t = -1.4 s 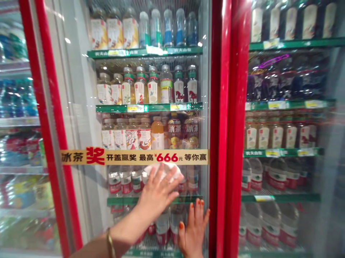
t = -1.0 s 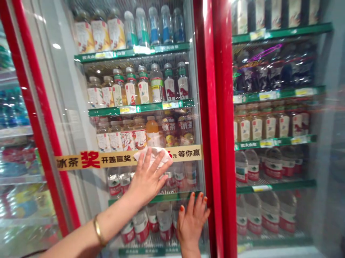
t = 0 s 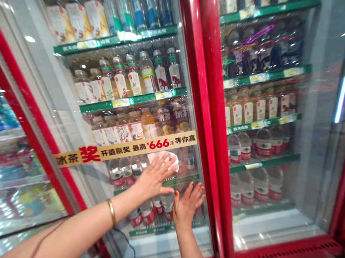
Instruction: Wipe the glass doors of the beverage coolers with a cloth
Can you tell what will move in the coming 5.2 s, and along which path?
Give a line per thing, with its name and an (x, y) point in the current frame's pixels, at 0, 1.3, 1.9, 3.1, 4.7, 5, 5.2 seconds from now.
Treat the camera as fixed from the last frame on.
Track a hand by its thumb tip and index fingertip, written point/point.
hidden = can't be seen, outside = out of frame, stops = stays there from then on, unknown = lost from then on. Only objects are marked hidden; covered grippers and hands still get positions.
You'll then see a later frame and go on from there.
white wiping cloth: (164, 162) (119, 197) (107, 184) (83, 190) (136, 192) (99, 172) (140, 189)
left hand: (171, 196)/(176, 168) (138, 205)/(129, 192) (127, 189)/(110, 180) (119, 188)/(97, 181) (153, 199)/(147, 181) (128, 172)/(108, 163) (155, 197)/(152, 181)
right hand: (177, 192)/(192, 184) (176, 196)/(190, 185) (175, 216)/(185, 198) (180, 185)/(178, 167) unknown

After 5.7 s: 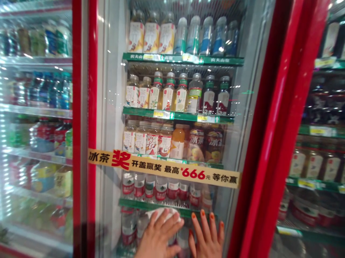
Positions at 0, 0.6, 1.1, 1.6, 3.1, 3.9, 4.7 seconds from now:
white wiping cloth: (163, 218) (102, 222) (103, 241) (111, 245) (205, 222) (205, 226) (204, 228)
left hand: (180, 243)/(182, 217) (132, 227)/(127, 213) (124, 244)/(112, 233) (129, 248)/(119, 236) (133, 211)/(139, 191) (143, 200)/(144, 186) (144, 201)/(144, 188)

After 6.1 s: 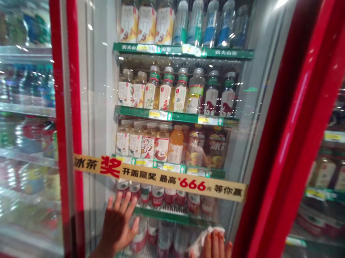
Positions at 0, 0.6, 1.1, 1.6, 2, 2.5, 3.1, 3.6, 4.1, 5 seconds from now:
white wiping cloth: (208, 239) outside outside (181, 248) outside (151, 246) (184, 227) (202, 214) (207, 217) (219, 207)
left hand: (138, 214)/(135, 200) (133, 214)/(135, 210) outside/(114, 256) outside/(115, 254) outside/(112, 256) outside/(111, 257) outside (130, 204)/(120, 191) stops
right hand: (194, 240)/(204, 229) outside/(207, 252) outside/(199, 256) outside/(173, 247) outside outside/(142, 247) (165, 238)/(190, 217) (178, 215)/(200, 207) (180, 216)/(205, 208) (189, 200)/(213, 190)

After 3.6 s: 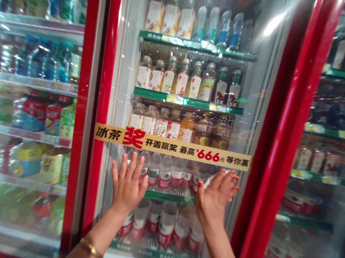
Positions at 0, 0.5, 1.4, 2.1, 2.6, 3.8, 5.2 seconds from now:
white wiping cloth: (217, 180) (221, 182) (233, 170) (185, 188) (204, 184) (197, 144) (232, 130)
left hand: (148, 174)/(143, 158) (148, 176)/(143, 159) (147, 175)/(143, 159) (147, 176)/(142, 160) (148, 176)/(143, 160) (136, 162)/(133, 144) (173, 139)/(178, 117)
right hand: (193, 184)/(215, 173) (195, 186)/(220, 174) (204, 170)/(228, 157) (169, 198)/(176, 173) (179, 192)/(190, 171) (169, 154)/(190, 134) (206, 132)/(227, 113)

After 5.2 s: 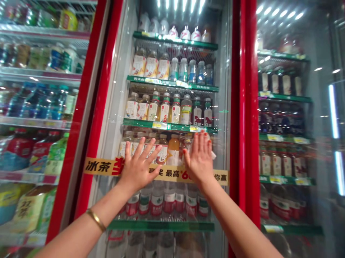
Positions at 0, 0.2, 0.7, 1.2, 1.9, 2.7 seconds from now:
white wiping cloth: (206, 151) (202, 156) (211, 147) hidden hidden (203, 222)
left hand: (160, 163)/(161, 145) (158, 162)/(156, 143) (142, 147)/(144, 130) (140, 144)/(138, 125) (140, 145)/(137, 125) (140, 148)/(138, 128)
right hand: (187, 154)/(200, 138) (184, 166)/(187, 147) (192, 155)/(198, 137) (191, 142)/(200, 124) (181, 166)/(189, 145) (188, 235)/(181, 219)

